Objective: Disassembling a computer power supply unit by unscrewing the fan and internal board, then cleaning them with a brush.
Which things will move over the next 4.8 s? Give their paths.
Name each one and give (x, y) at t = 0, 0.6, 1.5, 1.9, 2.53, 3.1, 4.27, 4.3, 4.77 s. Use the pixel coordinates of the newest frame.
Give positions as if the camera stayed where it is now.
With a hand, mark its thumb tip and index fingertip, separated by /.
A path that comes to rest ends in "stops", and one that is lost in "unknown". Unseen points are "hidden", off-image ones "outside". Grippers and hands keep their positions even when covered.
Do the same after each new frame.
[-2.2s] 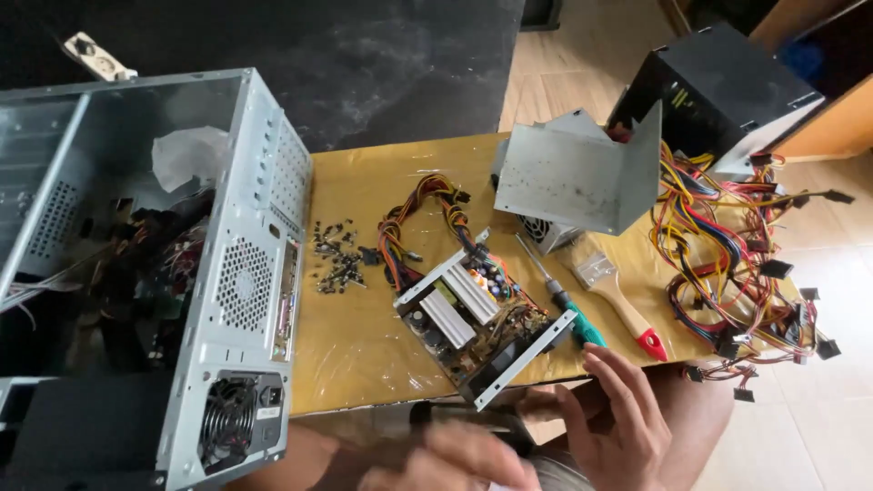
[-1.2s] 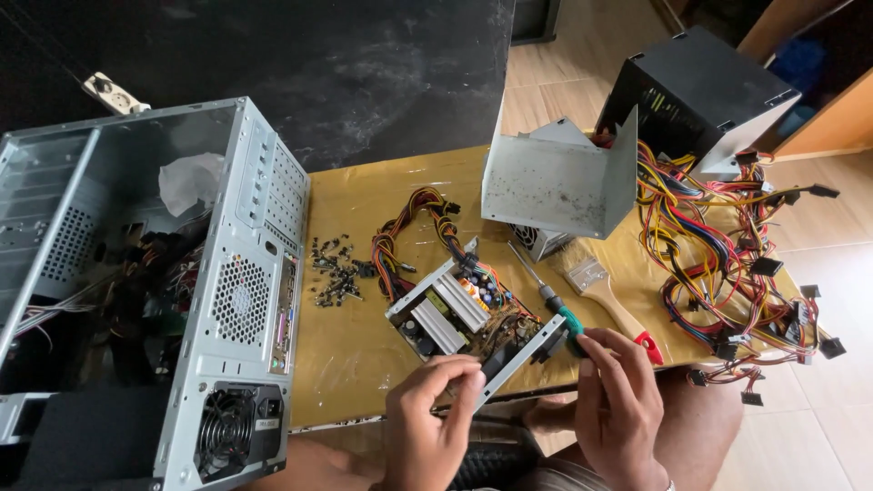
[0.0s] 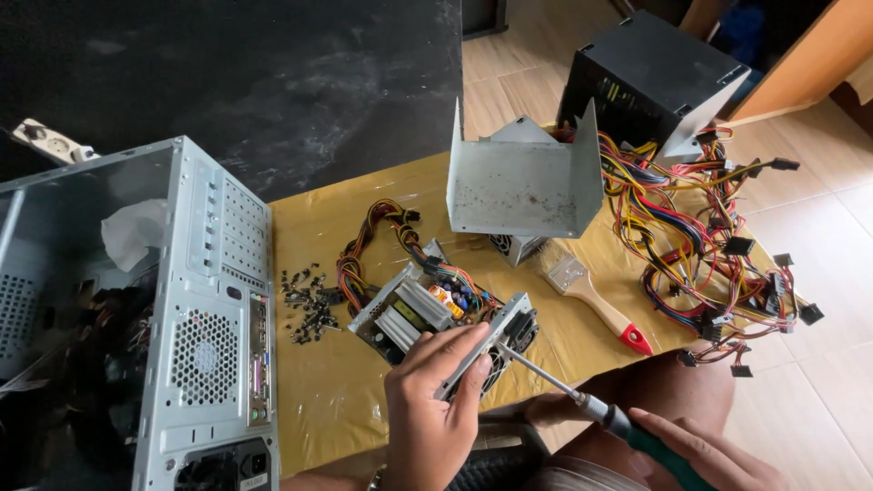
green-handled screwdriver: (611, 416) (613, 431) (609, 425) (612, 425) (614, 425) (620, 435) (564, 449) (564, 450) (601, 455)
open power supply unit with circuit board: (443, 327) (439, 330) (446, 323) (448, 324) (454, 322) (455, 332) (449, 332) (452, 331) (462, 320)
left hand: (482, 353)/(486, 325) (492, 361)/(496, 333) (501, 364)/(494, 338) (502, 364)/(496, 340) (510, 353)/(515, 345) (509, 353)/(522, 362) (491, 419)/(455, 378) (496, 415)/(459, 375) (506, 375)/(473, 355)
right hand: (637, 465)/(629, 417) (650, 454)/(628, 434) (626, 437)/(625, 405) (610, 463)/(632, 420) (635, 444)/(633, 418) (676, 483)/(659, 439) (580, 476)/(575, 449) (578, 478)/(573, 450) (614, 473)/(607, 456)

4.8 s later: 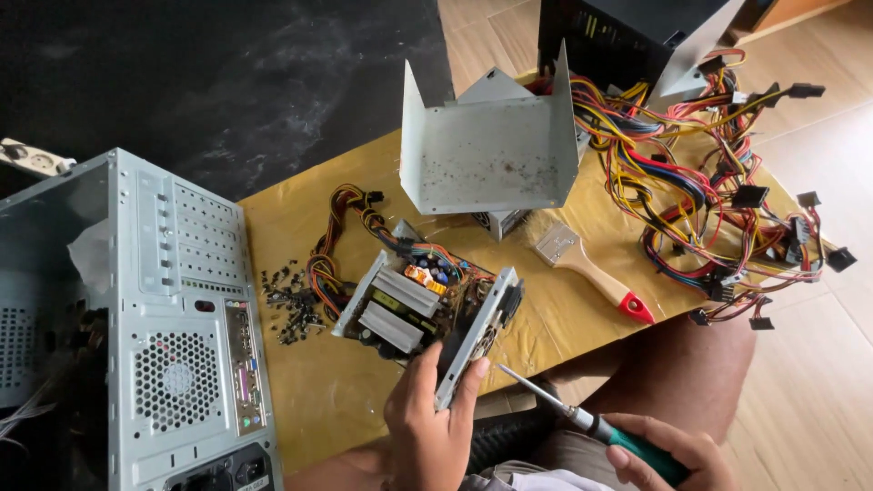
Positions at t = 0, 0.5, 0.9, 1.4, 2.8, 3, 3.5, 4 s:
green-handled screwdriver: (597, 428) (582, 446) (573, 442) (569, 433) (631, 431) (621, 428) (624, 429) (603, 411)
left hand: (482, 365)/(446, 346) (485, 392)/(451, 357) (472, 397)/(455, 387) (461, 399)/(454, 388) (458, 405)/(449, 385) (455, 401)/(445, 382) (456, 396)/(445, 379) (466, 387)/(433, 363)
right hand: (611, 447)/(605, 428) (595, 466)/(582, 440) (583, 458)/(574, 437) (580, 441)/(572, 421) (674, 441)/(661, 433) (674, 455)/(644, 407) (653, 420)/(640, 418) (623, 425)/(624, 401)

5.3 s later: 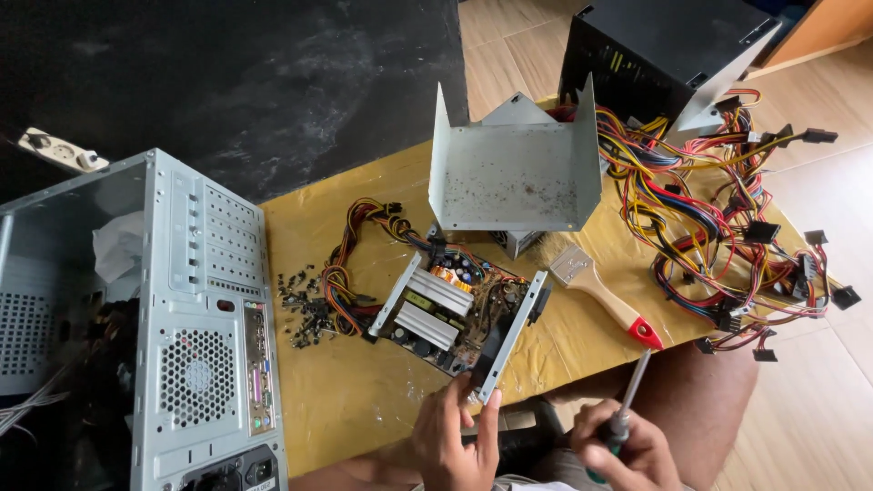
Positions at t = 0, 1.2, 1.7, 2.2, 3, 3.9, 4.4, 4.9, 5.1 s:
green-handled screwdriver: (618, 426) hidden hidden (627, 434) (587, 455) (610, 442) (612, 437) stops
left hand: (495, 397)/(465, 379) (406, 407)/(408, 408) (316, 362)/(304, 352) (439, 414)/(419, 394) (493, 404)/(479, 387) (493, 400)/(480, 390) (494, 400)/(481, 387) (497, 403)/(482, 388) (501, 405)/(485, 387)

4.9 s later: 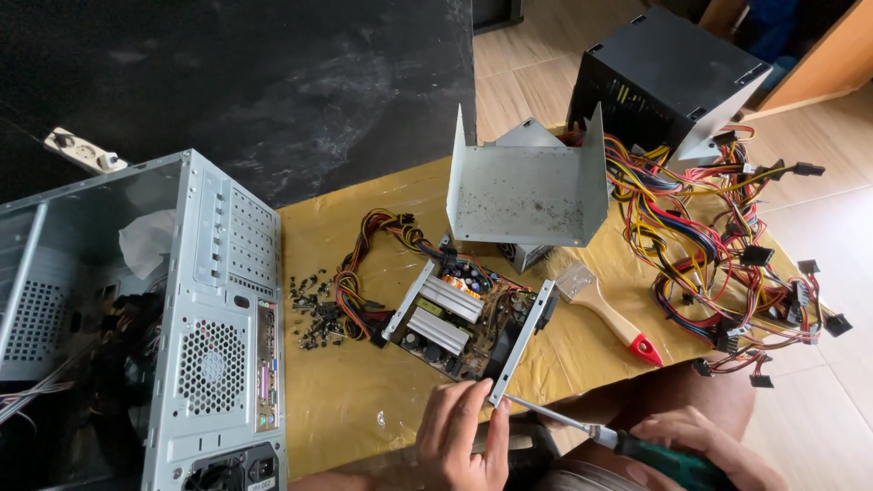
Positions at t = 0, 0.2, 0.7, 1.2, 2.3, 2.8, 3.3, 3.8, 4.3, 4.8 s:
green-handled screwdriver: (617, 441) (617, 445) (608, 453) (615, 449) (644, 296) (636, 293) (626, 290) (632, 299) stops
wooden paintbrush with red tip: (599, 304) (599, 304) (599, 304) (599, 304) (599, 304) (599, 304) (599, 304) (599, 304) (630, 366) (631, 372)
left hand: (503, 398)/(488, 382) (506, 400)/(492, 381) (505, 400)/(497, 390) (509, 403)/(513, 392) (313, 380)/(290, 357) (313, 377)/(301, 360) (311, 369)/(312, 366) (379, 401)/(372, 388) (517, 412)/(481, 360) (473, 398)/(454, 364)
right hand: (639, 466)/(638, 424) (640, 449)/(630, 431) (633, 452)/(613, 438) (628, 472)/(633, 437) (662, 318)/(662, 303) unknown

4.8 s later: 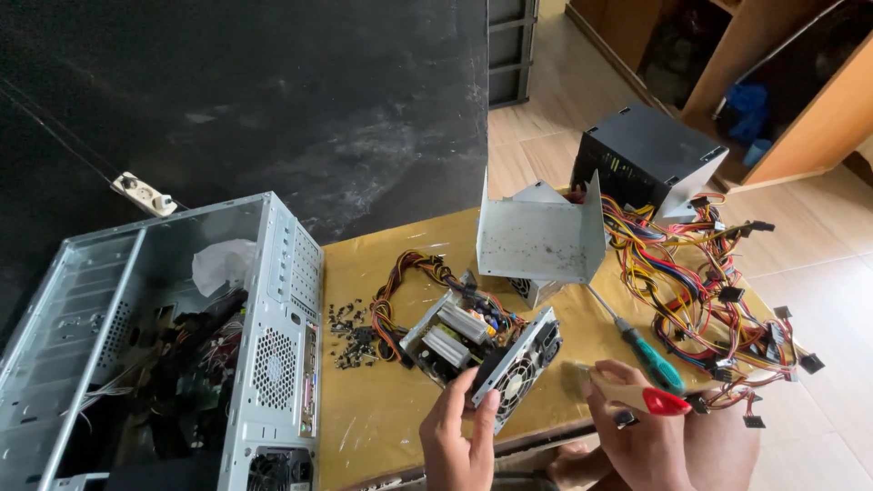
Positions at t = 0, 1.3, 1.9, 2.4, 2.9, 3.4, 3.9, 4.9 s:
wooden paintbrush with red tip: (628, 394) (493, 439) (526, 433) (499, 458) (648, 416) (652, 418) (657, 420) (609, 385)
open power supply unit with circuit board: (477, 352) (467, 335) (469, 339) (467, 332) (483, 354) (480, 344) stops
small black cooling fan: (492, 374) (492, 374) (492, 374) (492, 374) (503, 397) (498, 386) (487, 360) (505, 369)
left hand: (493, 397)/(476, 371) (461, 372)/(469, 351) (460, 378)/(468, 357) (465, 380)/(472, 358) (486, 428)/(491, 417) (483, 398)/(480, 382) (478, 383)/(460, 364) (474, 360)/(465, 360)
right hand: (594, 392)/(600, 372) (532, 392)/(513, 379) (521, 410)/(500, 407) (583, 408)/(572, 411) (596, 385)/(604, 372) (597, 386)/(608, 373) (612, 386)/(620, 361) (518, 400)/(510, 368)

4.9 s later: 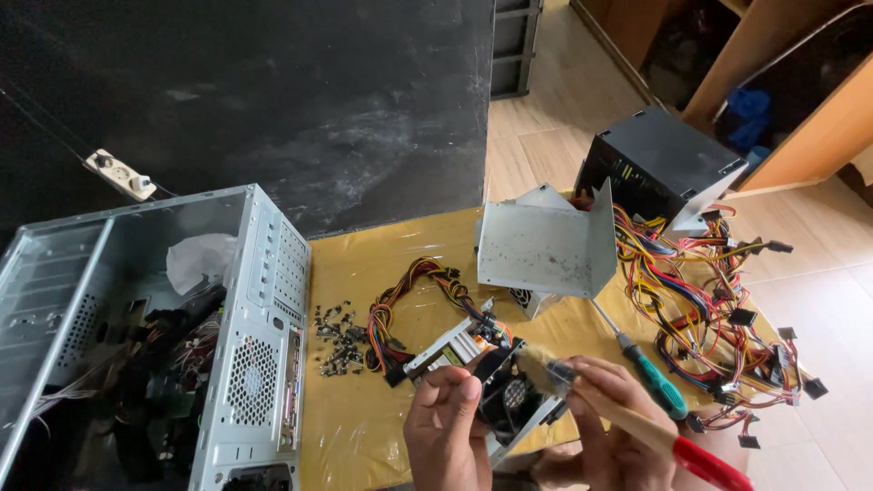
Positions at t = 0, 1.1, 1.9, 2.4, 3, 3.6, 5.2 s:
wooden paintbrush with red tip: (617, 412) (611, 408) (620, 417) (661, 412) (603, 425) (559, 445) (642, 435)
small black cooling fan: (509, 393) (517, 398) (526, 392) (533, 389) (523, 384) (525, 388) (532, 412)
left hand: (476, 383)/(466, 381) (474, 386)/(455, 354) (495, 384)/(476, 345) (510, 376)/(539, 332) (501, 360)/(533, 335) (496, 375)/(523, 342) (499, 390)/(529, 352)
right hand: (523, 430)/(515, 393) (544, 408)/(541, 384) (581, 416)/(572, 409) (608, 398)/(608, 371) (567, 400)/(567, 385) (558, 441)/(553, 422) (625, 439)/(610, 439)

